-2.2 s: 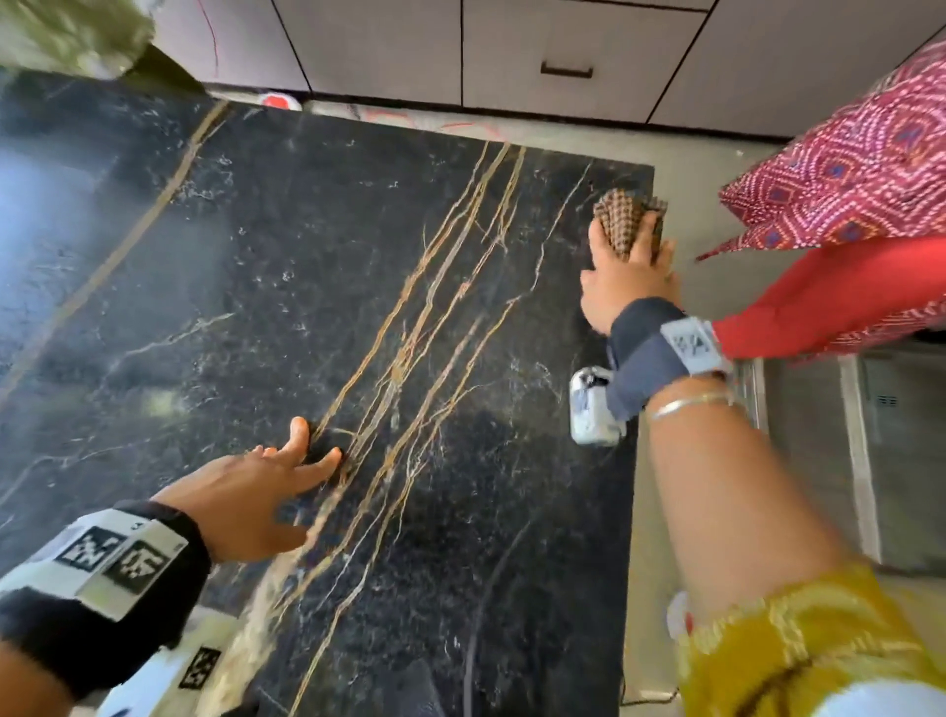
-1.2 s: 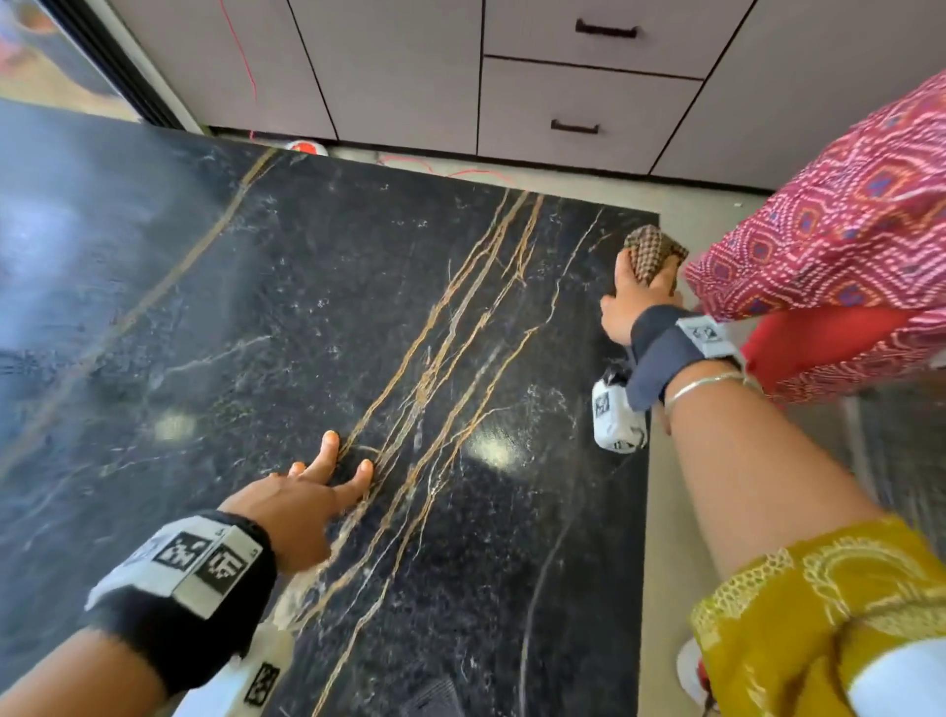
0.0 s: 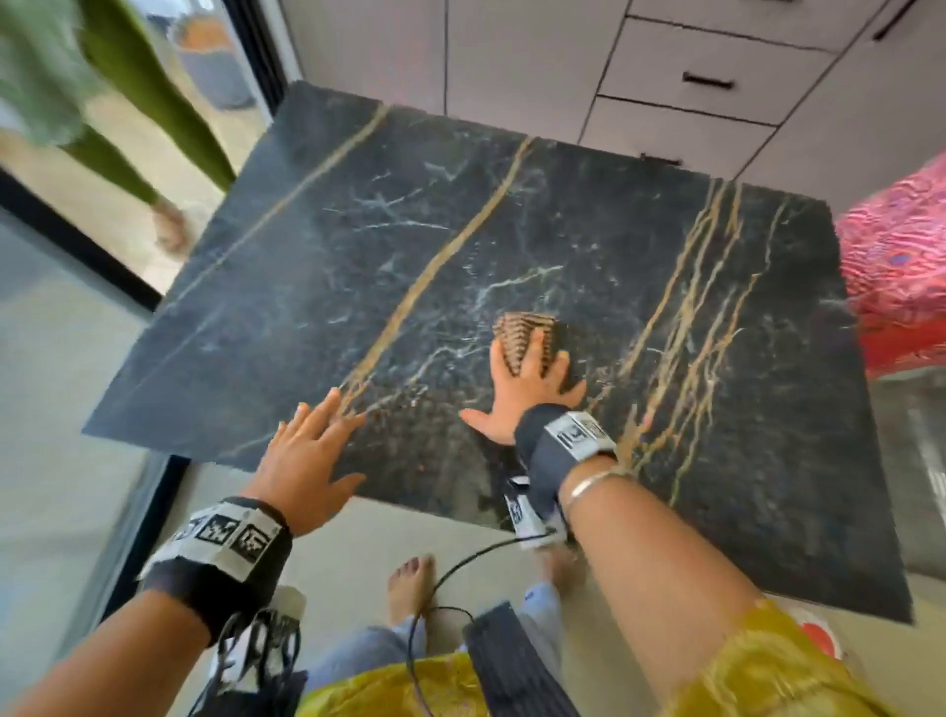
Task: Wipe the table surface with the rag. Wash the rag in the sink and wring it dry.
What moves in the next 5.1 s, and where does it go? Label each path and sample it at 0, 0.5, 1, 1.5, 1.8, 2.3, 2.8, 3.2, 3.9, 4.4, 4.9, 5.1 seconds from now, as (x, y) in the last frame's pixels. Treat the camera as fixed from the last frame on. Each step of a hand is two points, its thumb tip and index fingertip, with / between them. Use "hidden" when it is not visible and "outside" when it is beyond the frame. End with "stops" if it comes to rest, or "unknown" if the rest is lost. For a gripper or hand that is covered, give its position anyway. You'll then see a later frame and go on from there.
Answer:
brown checkered rag: (525, 339) (315, 462) (508, 449) (518, 405) (496, 401) (455, 404) (420, 383) (521, 406) (710, 508) (483, 358) outside hidden
left hand: (362, 476)/(360, 407) (288, 494)/(292, 428) (411, 465)/(397, 401) (553, 466)/(489, 348) (451, 393)/(459, 380) (410, 363)/(431, 361) (419, 353)/(460, 373) (465, 355)/(480, 356) (709, 534)/(739, 418) (474, 328)/(450, 308) outside unknown
right hand: (459, 412)/(496, 343) (322, 527)/(290, 482) (508, 467)/(487, 433) (533, 380)/(504, 365) (536, 409)/(517, 398) (553, 435)/(589, 400) (387, 432)/(441, 378) (600, 359)/(597, 378) (716, 450)/(767, 402) (480, 349)/(491, 297) outside outside

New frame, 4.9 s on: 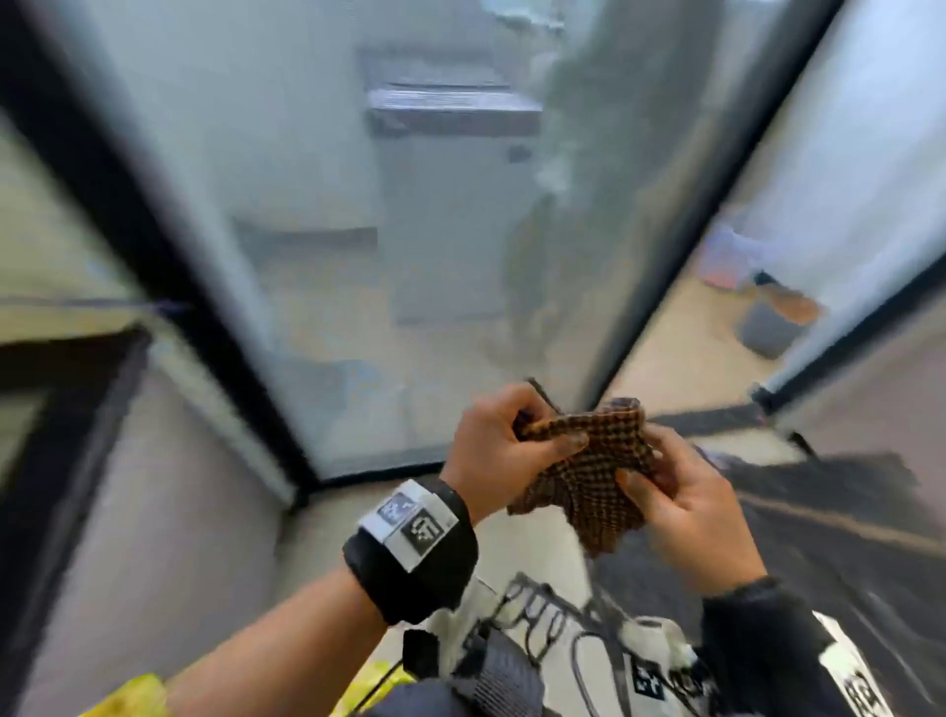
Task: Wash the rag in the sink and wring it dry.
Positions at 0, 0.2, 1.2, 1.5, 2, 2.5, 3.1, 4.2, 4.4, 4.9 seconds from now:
brown checkered rag: (591, 470) (371, 467) outside outside outside outside outside outside outside outside
left hand: (592, 438)/(558, 438) (350, 446)/(317, 465) outside outside outside outside outside outside outside outside
right hand: (620, 480)/(613, 427) (407, 462)/(381, 445) outside outside outside outside outside outside outside outside

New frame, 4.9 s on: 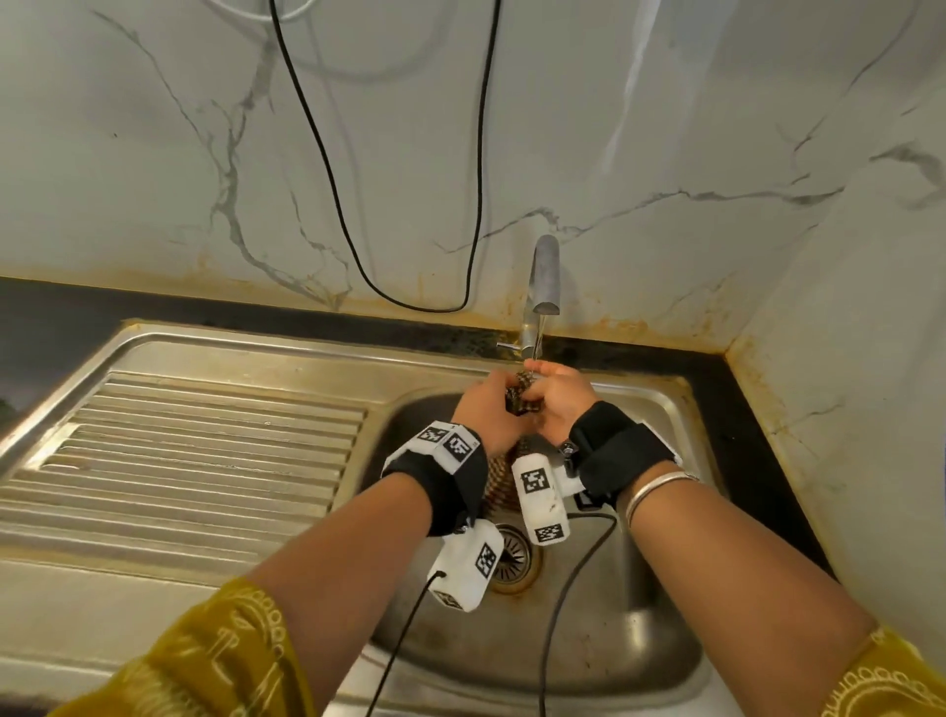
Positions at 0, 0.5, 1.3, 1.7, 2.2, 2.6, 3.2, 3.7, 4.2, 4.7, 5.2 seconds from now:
brown checkered rag: (516, 402) (519, 453) (485, 476) (469, 464) (494, 485) (504, 436) (528, 421) (512, 412) (504, 405) (506, 404) (500, 432)
left hand: (543, 416)/(517, 381) (514, 387)/(517, 383) (463, 410)/(442, 397) (441, 438)/(415, 469) (488, 434)/(498, 428) (504, 368)/(537, 400) (520, 384)/(514, 384) (497, 361)/(489, 373) (484, 355)/(486, 363) (501, 381)/(469, 372) (513, 384)/(507, 384)
right hand: (527, 395)/(517, 363) (512, 382)/(514, 370) (512, 398)/(513, 377) (525, 359)/(526, 371) (523, 384)/(525, 366) (514, 366)/(495, 366) (537, 382)/(540, 394) (523, 381)/(518, 382) (525, 387)/(521, 362) (512, 346)/(505, 355) (522, 408)/(522, 397)

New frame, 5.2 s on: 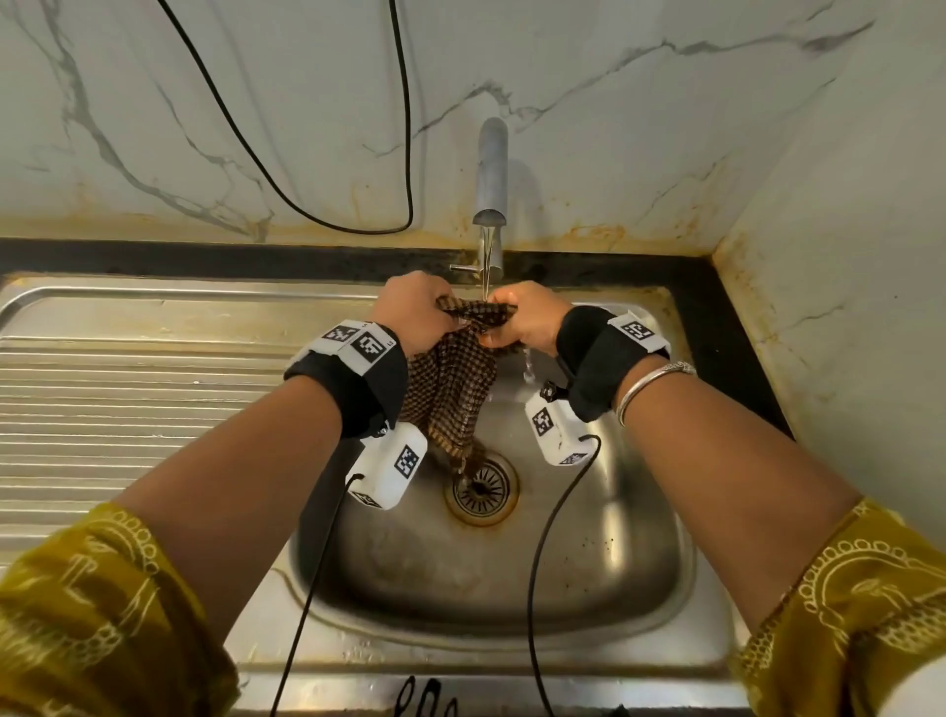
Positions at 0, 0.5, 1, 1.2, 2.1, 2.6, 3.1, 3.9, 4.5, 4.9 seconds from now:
brown checkered rag: (455, 373) (473, 365) (467, 383) (462, 374) (468, 355) (475, 379) (480, 325) (488, 352) (475, 378) (503, 308)
left hand: (466, 316)/(459, 316) (476, 318)/(475, 303) (494, 334)/(471, 322) (467, 324)/(455, 328) (469, 279)/(475, 302) (455, 252)/(482, 272) (496, 331)/(500, 312) (502, 331)/(506, 327) (521, 331)/(510, 303) (495, 337)/(499, 311)
right hand: (480, 342)/(478, 330) (458, 276)/(459, 286) (476, 333)/(484, 340) (480, 342)/(472, 329) (487, 312)/(472, 294) (452, 293)/(448, 275) (482, 298)/(475, 277) (484, 257)/(487, 284) (455, 277)/(466, 294) (499, 258)/(510, 253)

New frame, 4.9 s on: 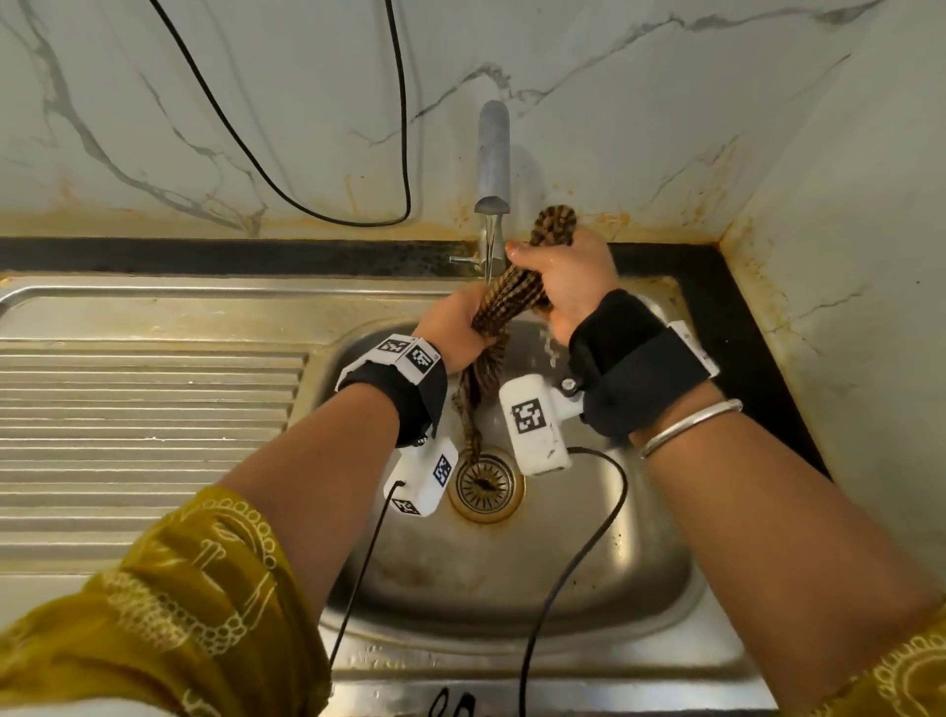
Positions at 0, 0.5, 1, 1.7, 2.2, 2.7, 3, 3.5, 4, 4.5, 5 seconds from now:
brown checkered rag: (507, 300) (489, 365) (507, 375) (504, 349) (517, 316) (521, 285) (537, 290) (573, 296) (578, 320) (606, 314) (599, 339)
left hand: (498, 331)/(502, 303) (489, 326)/(509, 303) (502, 343)/(513, 331) (514, 340)/(515, 328) (534, 348)/(522, 324) (523, 329)/(500, 329) (520, 342)/(497, 334) (497, 332)/(498, 330) (489, 342)/(489, 336) (503, 313)/(489, 332) (467, 332)/(482, 328)
right hand: (503, 247)/(514, 242) (502, 340)/(504, 319) (495, 303)/(494, 289) (506, 300)/(487, 293) (524, 281)/(502, 284) (540, 247)/(552, 270) (575, 241)/(584, 275) (628, 259)/(616, 282) (639, 299)/(622, 308) (688, 298)/(670, 306) (670, 317)/(655, 323)

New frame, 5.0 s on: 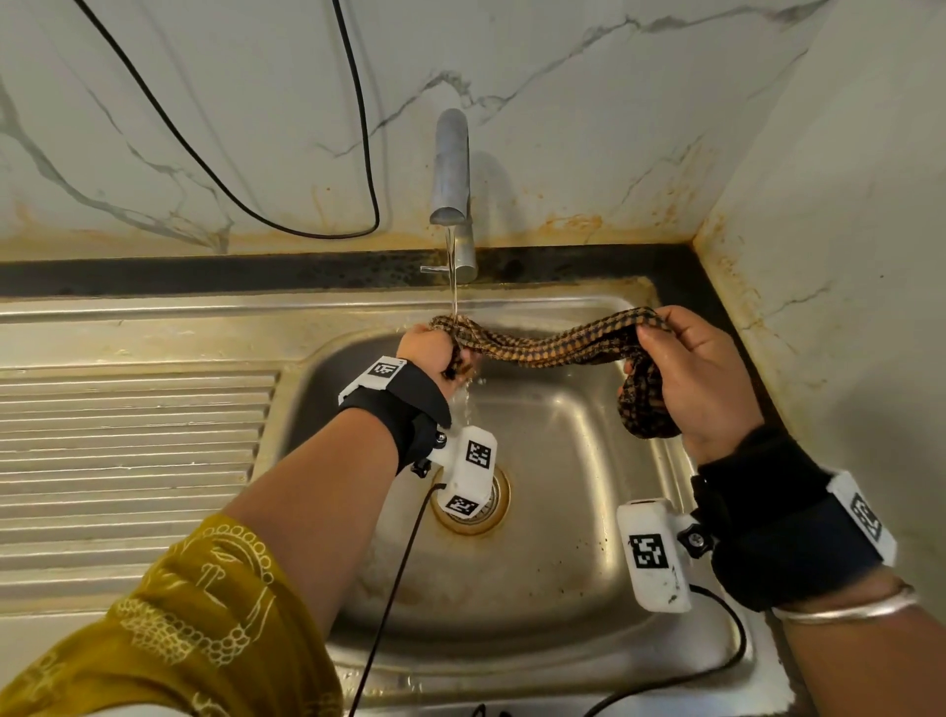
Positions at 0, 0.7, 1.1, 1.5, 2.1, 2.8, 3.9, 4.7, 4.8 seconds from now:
brown checkered rag: (569, 346) (454, 366) (432, 346) (435, 363) (458, 351) (465, 361) (432, 364) (467, 378) (472, 380)
left hand: (440, 343)/(455, 338) (457, 356)/(466, 329) (485, 361)/(477, 349) (423, 331)/(437, 336) (459, 300)/(467, 313) (454, 351)/(489, 344) (406, 237)/(403, 276) (429, 218)/(438, 241) (448, 229)/(468, 231)
right hand: (636, 322)/(620, 329) (450, 324)/(466, 308) (437, 291)/(426, 330) (436, 369)/(423, 342) (472, 340)/(465, 320) (464, 299)/(445, 325) (432, 328)/(441, 310) (465, 374)/(454, 340) (478, 373)/(468, 336)

